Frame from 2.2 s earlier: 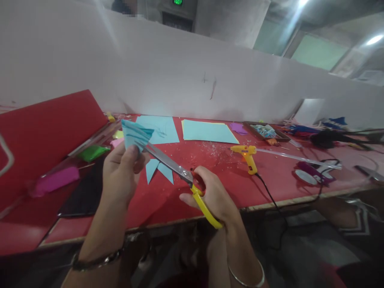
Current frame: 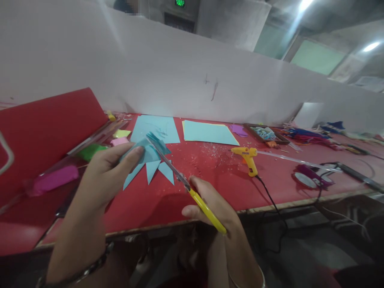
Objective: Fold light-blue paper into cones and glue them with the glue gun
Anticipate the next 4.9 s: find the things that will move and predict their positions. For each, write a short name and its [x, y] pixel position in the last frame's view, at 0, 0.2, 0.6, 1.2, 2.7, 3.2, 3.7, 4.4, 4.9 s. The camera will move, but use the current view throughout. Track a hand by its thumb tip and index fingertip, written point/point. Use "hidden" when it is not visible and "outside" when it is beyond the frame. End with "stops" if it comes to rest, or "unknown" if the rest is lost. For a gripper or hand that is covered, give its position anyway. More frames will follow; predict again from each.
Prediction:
yellow-handled scissors: [188, 188] [189, 188] [188, 189] [191, 190] [202, 172] stops
folded light-blue paper wedge: [146, 152] [150, 154] [151, 154] [155, 154] [128, 142] hidden hidden [151, 141] [150, 143]
left hand: [140, 153]/[141, 161] [146, 156]/[143, 167] [154, 154]/[154, 149] [166, 155]/[168, 156] [132, 141]/[125, 153] unknown
right hand: [176, 213]/[188, 194] [176, 208]/[190, 195] [174, 204]/[192, 196] [182, 206]/[189, 198] [205, 178]/[208, 176] stops

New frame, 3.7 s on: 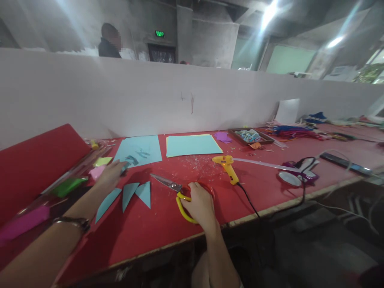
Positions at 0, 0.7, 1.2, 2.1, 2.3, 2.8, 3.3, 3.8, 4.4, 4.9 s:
yellow-handled scissors: [180, 190] [181, 191] [181, 190] [180, 190] [180, 190] [181, 190] [181, 190] [180, 191] [186, 179] [175, 181]
folded light-blue paper wedge: hidden [134, 164] [132, 167] [114, 163] [117, 181] [118, 192] [131, 183] [119, 180] [122, 179] [122, 179]
folded light-blue paper triangle: [108, 202] [108, 202] [108, 202] [108, 202] [108, 202] [108, 202] [108, 202] [100, 196] [101, 199] [101, 199]
folded light-blue paper triangle: [129, 193] [129, 193] [129, 193] [129, 193] [129, 193] [129, 193] [123, 190] [117, 188] stops
folded light-blue paper triangle: [145, 193] [145, 193] [145, 193] [145, 193] [145, 193] [145, 193] [145, 193] [125, 189] [122, 194] [122, 194]
right hand: [184, 197]/[187, 191] [185, 197]/[188, 192] [184, 196]/[188, 192] [184, 196]/[187, 192] [184, 197]/[187, 193] [184, 197]/[188, 193] [183, 196]/[188, 193] [184, 197]/[188, 193] [179, 186]/[181, 184] [172, 195]/[166, 189]

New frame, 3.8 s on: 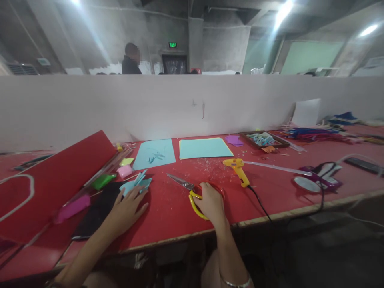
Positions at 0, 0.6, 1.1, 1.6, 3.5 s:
yellow-handled scissors: [192, 190] [198, 178] [189, 179] [146, 192] hidden
yellow glue gun: [237, 167] [237, 167] [237, 167] [237, 167] [252, 163]
left hand: [146, 203]/[150, 192] [176, 220]/[169, 188] [206, 213]/[182, 177] [155, 224]/[144, 190] unknown
right hand: [195, 195]/[199, 191] [192, 184]/[193, 182] [186, 190]/[181, 186] [214, 191]/[210, 192] [261, 176]/[261, 176]

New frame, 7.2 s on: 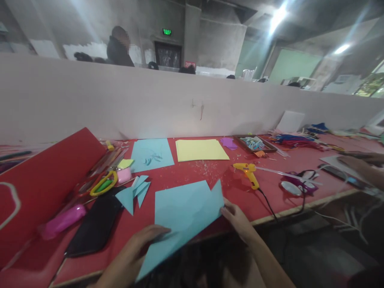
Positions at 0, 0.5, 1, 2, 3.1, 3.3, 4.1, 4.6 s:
light-blue paper sheet: [183, 218] [183, 207] [182, 207] [180, 205] stops
left hand: [159, 245]/[167, 230] [164, 225]/[156, 234] [162, 227]/[165, 212] [187, 224]/[185, 206] [186, 222]/[184, 205] [185, 221]/[184, 205] stops
right hand: [220, 207]/[215, 209] [216, 201]/[220, 210] [210, 198]/[211, 206] [209, 194]/[210, 201] [207, 192]/[211, 198] [207, 191]/[211, 197] [208, 191]/[211, 196] [208, 194]/[209, 195]

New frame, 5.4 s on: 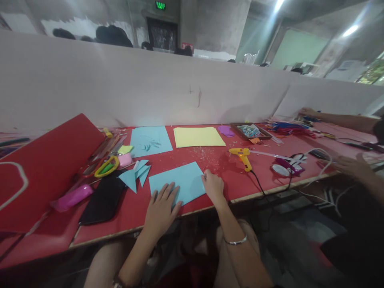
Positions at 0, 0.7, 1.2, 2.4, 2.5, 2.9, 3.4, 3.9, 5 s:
light-blue paper sheet: [178, 185] [177, 188] [180, 178] [185, 195] [186, 195] [185, 195] [184, 194] [184, 195] [175, 201]
left hand: [179, 201]/[179, 188] [171, 216]/[178, 201] [168, 181]/[162, 161] [174, 178]/[171, 184] [175, 178]/[171, 186] [175, 179]/[169, 191] [173, 178]/[169, 190] [168, 176]/[159, 193] [160, 179]/[157, 185]
right hand: [204, 176]/[206, 177] [203, 177]/[205, 176] [192, 184]/[190, 183] [201, 172]/[200, 170] [201, 173]/[200, 171] [203, 173]/[201, 175] [202, 174]/[200, 176] [202, 175]/[200, 178] [199, 162]/[201, 170]

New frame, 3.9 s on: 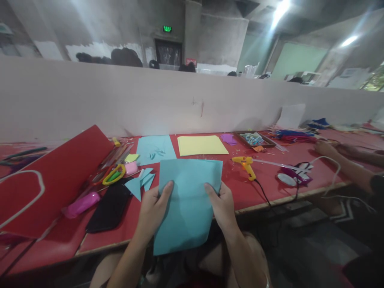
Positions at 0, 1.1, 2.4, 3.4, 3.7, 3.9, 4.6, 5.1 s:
light-blue paper sheet: [187, 203] [177, 206] [181, 188] [179, 189] [180, 189] [180, 188] [178, 195] [178, 195]
left hand: [172, 184]/[163, 201] [165, 186]/[162, 193] [169, 178]/[170, 179] [170, 220]/[176, 196] [170, 220]/[177, 194] [167, 222]/[176, 195] [163, 218]/[175, 212] [157, 235]/[171, 227]
right hand: [205, 184]/[204, 186] [202, 170]/[204, 178] [186, 231]/[179, 207] [186, 238]/[179, 207] [179, 235]/[169, 217] [184, 236]/[177, 212] [220, 203]/[216, 190] [220, 202]/[215, 191]

